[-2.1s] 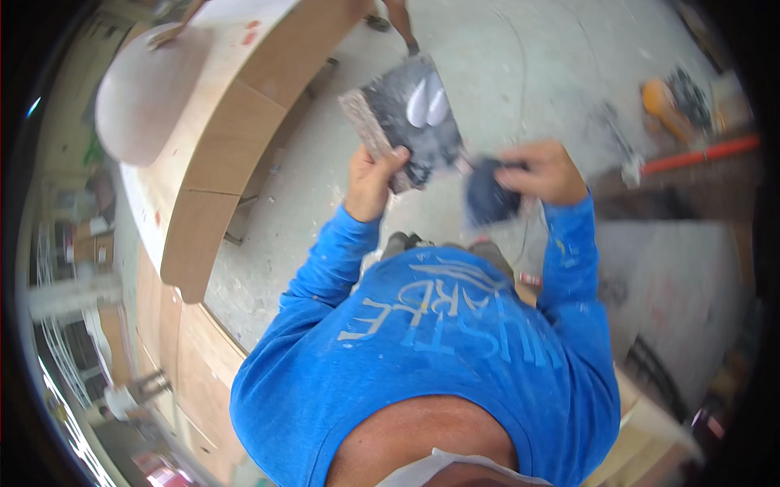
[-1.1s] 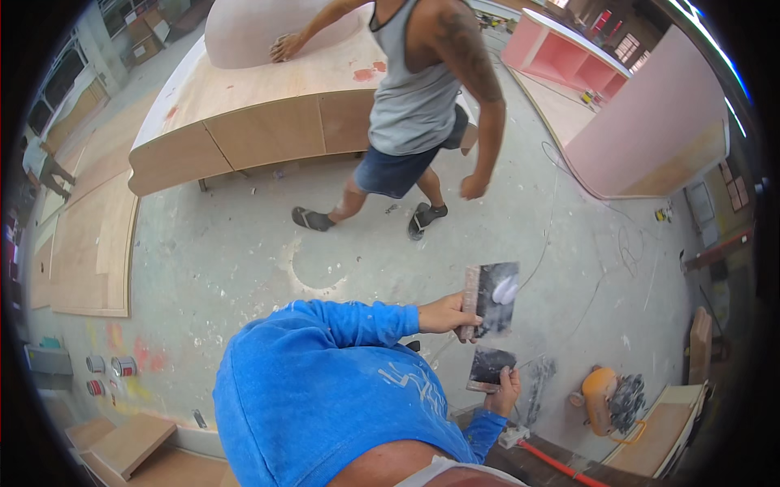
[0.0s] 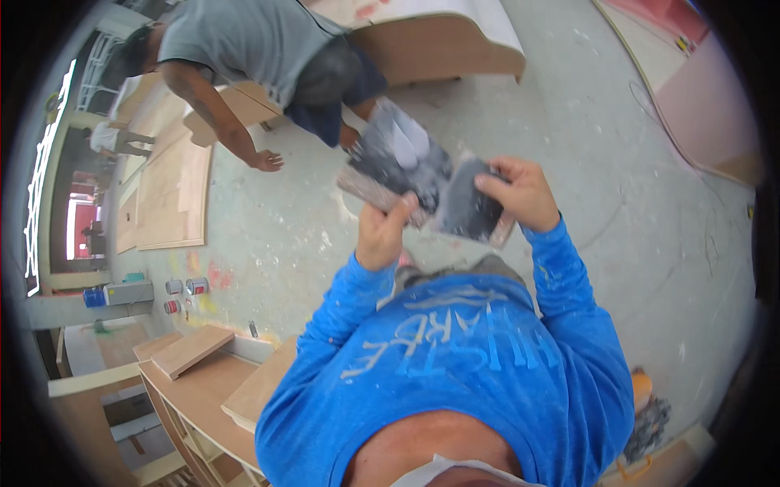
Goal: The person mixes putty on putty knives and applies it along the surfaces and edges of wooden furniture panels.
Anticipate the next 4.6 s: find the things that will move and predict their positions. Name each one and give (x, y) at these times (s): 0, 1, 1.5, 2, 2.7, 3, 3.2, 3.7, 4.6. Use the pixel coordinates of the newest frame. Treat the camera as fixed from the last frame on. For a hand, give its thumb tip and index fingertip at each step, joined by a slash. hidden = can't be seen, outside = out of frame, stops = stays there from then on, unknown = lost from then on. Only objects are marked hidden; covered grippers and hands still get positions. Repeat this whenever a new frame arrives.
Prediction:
wide putty knife with white putty: (395, 161) (427, 186) (412, 176) (425, 200) (461, 177) (498, 172) (496, 175) (489, 141) (487, 179)
smaller dark putty knife: (475, 203) (486, 234) (484, 240) (482, 254) (518, 201) (542, 200) (541, 201) (552, 188) (537, 194)
left hand: (408, 195)/(412, 179) (426, 209)/(433, 198) (401, 182)/(422, 189) (416, 215)/(437, 212) (438, 230)/(434, 216) (477, 439)/(500, 431) (490, 466)/(512, 457) (499, 466)/(589, 397) outside
right hand: (483, 177)/(476, 169) (478, 223)/(475, 216) (490, 213)/(479, 209) (488, 223)/(475, 219) (513, 204)/(517, 181) (540, 200)/(542, 181) (539, 201)/(542, 183) (538, 204)/(542, 185) (528, 197)/(531, 179)

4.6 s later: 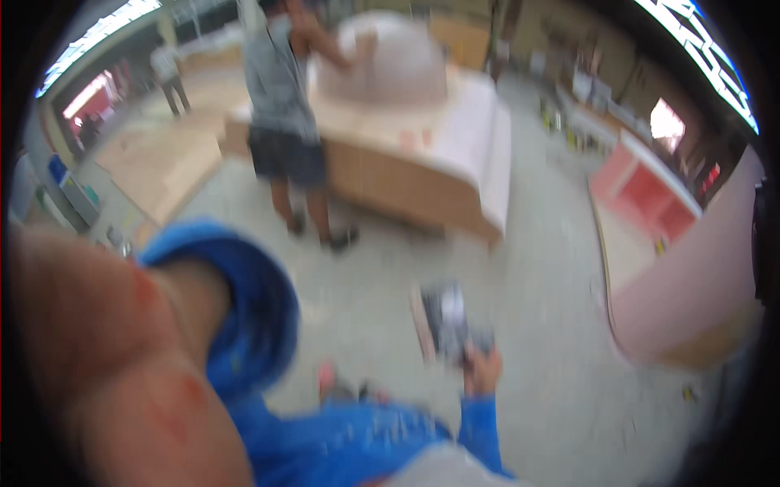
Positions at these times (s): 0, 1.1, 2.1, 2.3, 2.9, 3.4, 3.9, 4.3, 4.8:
wide putty knife with white putty: (441, 321) (408, 307) (350, 296) (350, 296) (342, 300) (332, 285) (364, 302) (352, 297) (330, 292)
smaller dark putty knife: (478, 347) (452, 342) (395, 318) (385, 337) (392, 318) (396, 353) (401, 353) (436, 331) (407, 316)
left hand: (348, 417)/(458, 349) (398, 339)/(404, 333) (355, 319)/(362, 316) (352, 322)/(359, 318) (351, 326)/(355, 314) (339, 316)/(345, 295) (359, 323)/(372, 304) (361, 327)/(360, 301) (342, 319)/(342, 302)
right hand: (469, 346)/(478, 334) (448, 345)/(459, 327) (391, 321)/(393, 309) (385, 330)/(386, 314) (385, 323)/(391, 304) (406, 341)/(409, 325) (395, 364)/(395, 328) (437, 331)/(447, 321) (388, 322)/(400, 306)

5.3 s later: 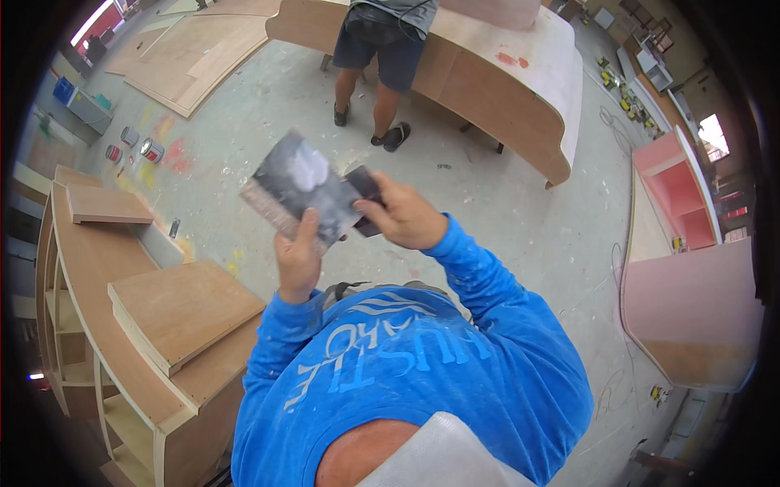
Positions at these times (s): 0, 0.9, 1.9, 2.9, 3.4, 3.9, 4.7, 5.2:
wide putty knife with white putty: (300, 192) (157, 226) (134, 109) (130, 71) (158, 41) (155, 30) (141, 35) (143, 33)
smaller dark putty knife: (366, 198) (184, 200) (153, 104) (145, 68) (167, 37) (169, 22) (153, 39) (153, 34)
left hand: (316, 213)/(321, 197) (168, 227)/(162, 224) (137, 111)/(139, 109) (129, 71)/(133, 71) (154, 44)/(160, 41) (154, 33)/(157, 30) (143, 36)/(145, 34) (142, 36)/(146, 33)
right hand: (365, 204)/(363, 176) (183, 205)/(177, 198) (149, 109)/(153, 101) (143, 65)/(143, 68) (161, 41)/(166, 35) (168, 22)/(173, 17) (157, 31)/(160, 31) (154, 29)/(159, 28)

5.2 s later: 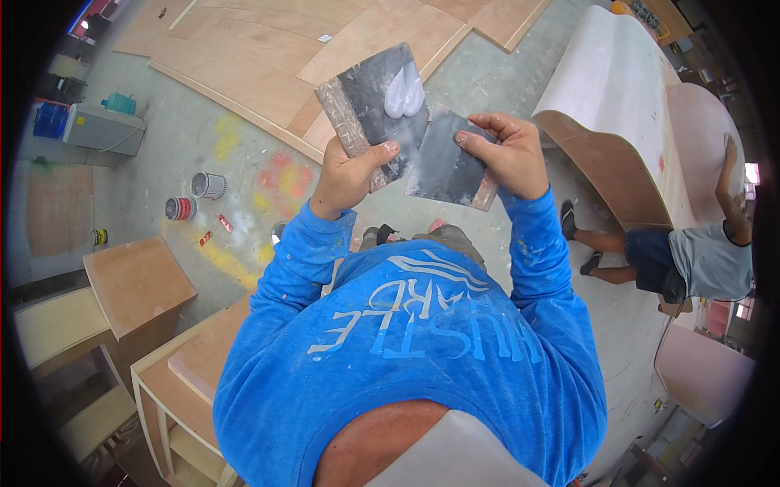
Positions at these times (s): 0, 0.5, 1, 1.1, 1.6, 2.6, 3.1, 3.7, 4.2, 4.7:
wide putty knife with white putty: (374, 112) (333, 105) (285, 123) (305, 121) (401, 209) (402, 383) (381, 389) (291, 363) (233, 309) (187, 306)
smaller dark putty knife: (453, 161) (426, 160) (409, 121) (384, 135) (442, 187) (430, 258) (420, 297) (331, 266) (299, 227) (231, 257)
left hand: (393, 146)/(399, 122) (345, 127)/(352, 108) (311, 137)/(293, 117) (326, 140)/(299, 121) (405, 217)/(394, 199) (417, 384)/(406, 370) (397, 387)/(387, 378) (305, 365)/(297, 357) (245, 313)/(243, 307) (194, 313)/(200, 303)
right hand: (463, 139)/(463, 126) (436, 152)/(431, 135) (421, 130)/(398, 116) (414, 137)/(390, 129) (423, 176)/(407, 171) (396, 273)/(400, 261) (390, 315)/(387, 314) (301, 275)/(307, 275) (270, 217)/(276, 221) (209, 262)/(216, 261)

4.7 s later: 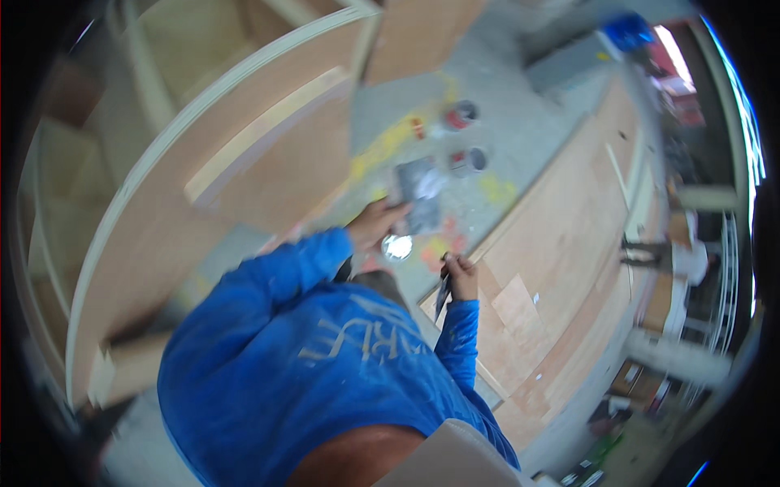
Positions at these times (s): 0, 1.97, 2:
wide putty knife with white putty: (416, 196) (257, 154) (252, 157)
smaller dark putty knife: (442, 292) (368, 115) (367, 116)
left hand: (407, 209)/(409, 213) (253, 165)/(253, 160) (249, 169)/(249, 164)
right hand: (447, 257)/(441, 260) (368, 95)/(367, 99) (365, 98)/(366, 101)

